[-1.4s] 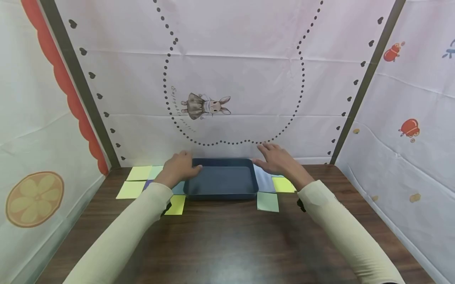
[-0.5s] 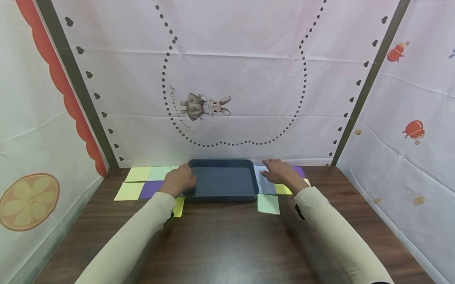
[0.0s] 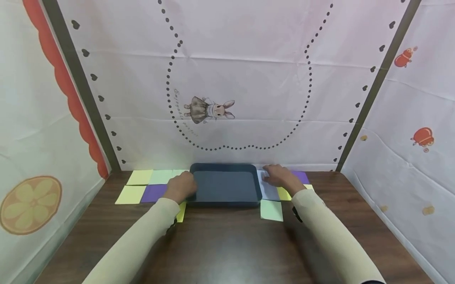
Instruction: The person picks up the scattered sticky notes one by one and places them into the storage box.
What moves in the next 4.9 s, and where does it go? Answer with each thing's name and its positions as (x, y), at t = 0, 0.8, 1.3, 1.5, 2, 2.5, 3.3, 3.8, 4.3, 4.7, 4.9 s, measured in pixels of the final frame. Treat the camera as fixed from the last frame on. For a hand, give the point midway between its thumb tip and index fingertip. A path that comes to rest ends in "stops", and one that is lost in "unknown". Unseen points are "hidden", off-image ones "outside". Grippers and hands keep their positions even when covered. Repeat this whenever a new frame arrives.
pale lavender-blue sticky note: (264, 177) (264, 177) (264, 177) (264, 177) (266, 176) (266, 175) (269, 173) (267, 166) (260, 163) (253, 169) (251, 174)
right hand: (253, 173) (252, 179) (252, 179) (252, 178) (252, 178) (253, 174) (258, 166) (257, 158) (248, 155) (241, 161) (239, 165)

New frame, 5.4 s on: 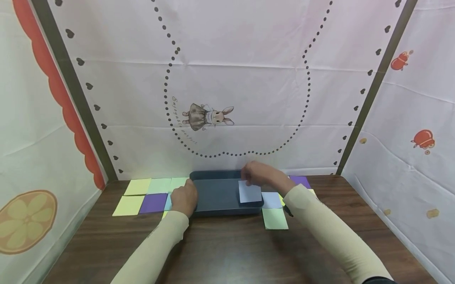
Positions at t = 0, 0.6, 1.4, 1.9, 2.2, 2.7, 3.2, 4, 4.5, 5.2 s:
pale lavender-blue sticky note: (250, 192) (249, 198) stops
right hand: (237, 182) (237, 191) (235, 195) (234, 196) (235, 196) (235, 195) (234, 193) (242, 183) (250, 181) (256, 183)

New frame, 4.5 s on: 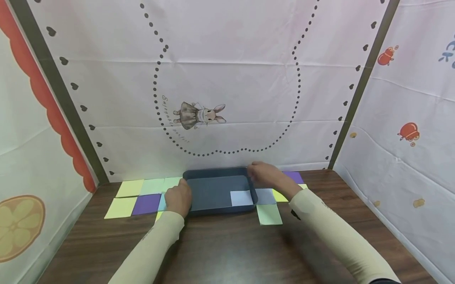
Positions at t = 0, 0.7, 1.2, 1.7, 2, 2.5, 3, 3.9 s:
right hand: (243, 178) (249, 180) (251, 194) (252, 196) (251, 197) (251, 196) (251, 193) (253, 188)

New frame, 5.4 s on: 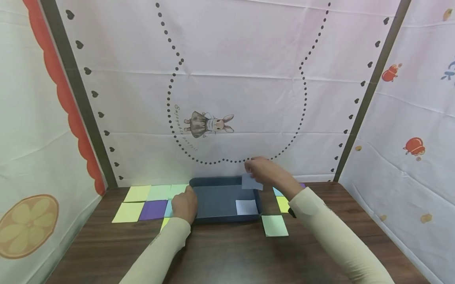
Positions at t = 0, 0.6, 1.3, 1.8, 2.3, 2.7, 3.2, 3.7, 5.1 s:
pale lavender-blue sticky note: (252, 181) (234, 197) (226, 206) stops
right hand: (241, 175) (224, 187) (214, 198) (213, 199) (214, 200) (215, 201) (214, 201) (214, 201) (252, 192)

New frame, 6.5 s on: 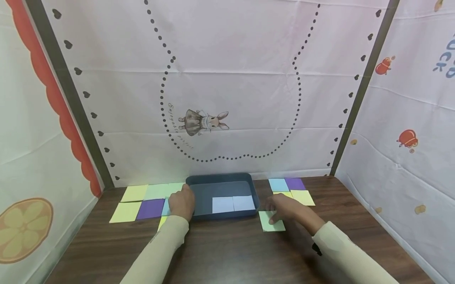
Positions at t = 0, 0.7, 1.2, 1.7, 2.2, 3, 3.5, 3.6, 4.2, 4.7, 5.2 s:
pale green sticky note: (272, 221) (272, 221) (272, 219) (272, 219) (273, 213) (269, 190) (261, 181) (259, 180) (239, 183) stops
right hand: (259, 216) (258, 214) (258, 214) (258, 215) (262, 205) (259, 184) (250, 176) (248, 175) (230, 177) (229, 178) (229, 183)

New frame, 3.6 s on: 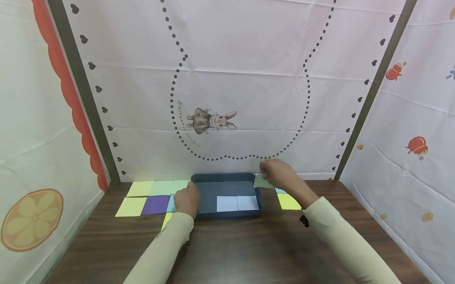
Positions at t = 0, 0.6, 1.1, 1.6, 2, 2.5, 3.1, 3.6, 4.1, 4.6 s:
pale green sticky note: (264, 181) (245, 183) (247, 182) (245, 184) (245, 188) stops
right hand: (254, 176) (235, 177) (234, 177) (234, 182) (234, 189) (233, 190) (231, 190) (233, 189) (244, 175) (260, 180)

